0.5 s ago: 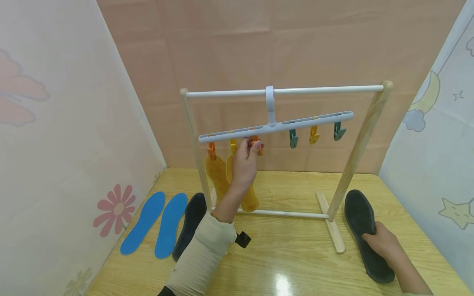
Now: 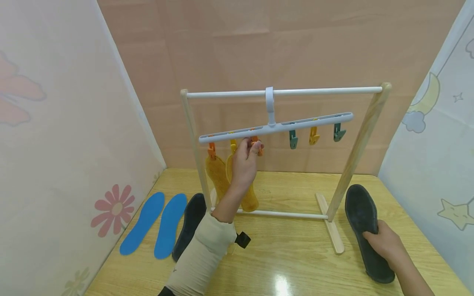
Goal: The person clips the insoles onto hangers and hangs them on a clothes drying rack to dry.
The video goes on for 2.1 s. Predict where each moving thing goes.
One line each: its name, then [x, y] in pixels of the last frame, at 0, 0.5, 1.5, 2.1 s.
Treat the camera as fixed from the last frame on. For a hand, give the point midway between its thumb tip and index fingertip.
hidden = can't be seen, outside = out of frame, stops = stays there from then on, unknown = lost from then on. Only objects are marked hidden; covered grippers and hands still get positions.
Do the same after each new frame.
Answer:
dark grey insole: [367, 231] [367, 228] [370, 222] [369, 217]
right hand: [376, 232] [378, 229] [379, 224] [377, 219]

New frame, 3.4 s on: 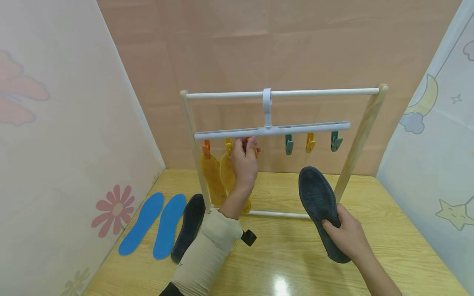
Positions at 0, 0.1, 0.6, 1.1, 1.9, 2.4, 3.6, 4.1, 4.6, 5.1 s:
dark grey insole: [323, 213] [321, 213] [308, 210] [298, 207] [286, 202] [283, 201] [277, 196] [274, 194] [274, 192] [269, 191]
right hand: [330, 216] [327, 216] [315, 214] [306, 211] [296, 208] [292, 205] [286, 202] [282, 200] [280, 198] [276, 197]

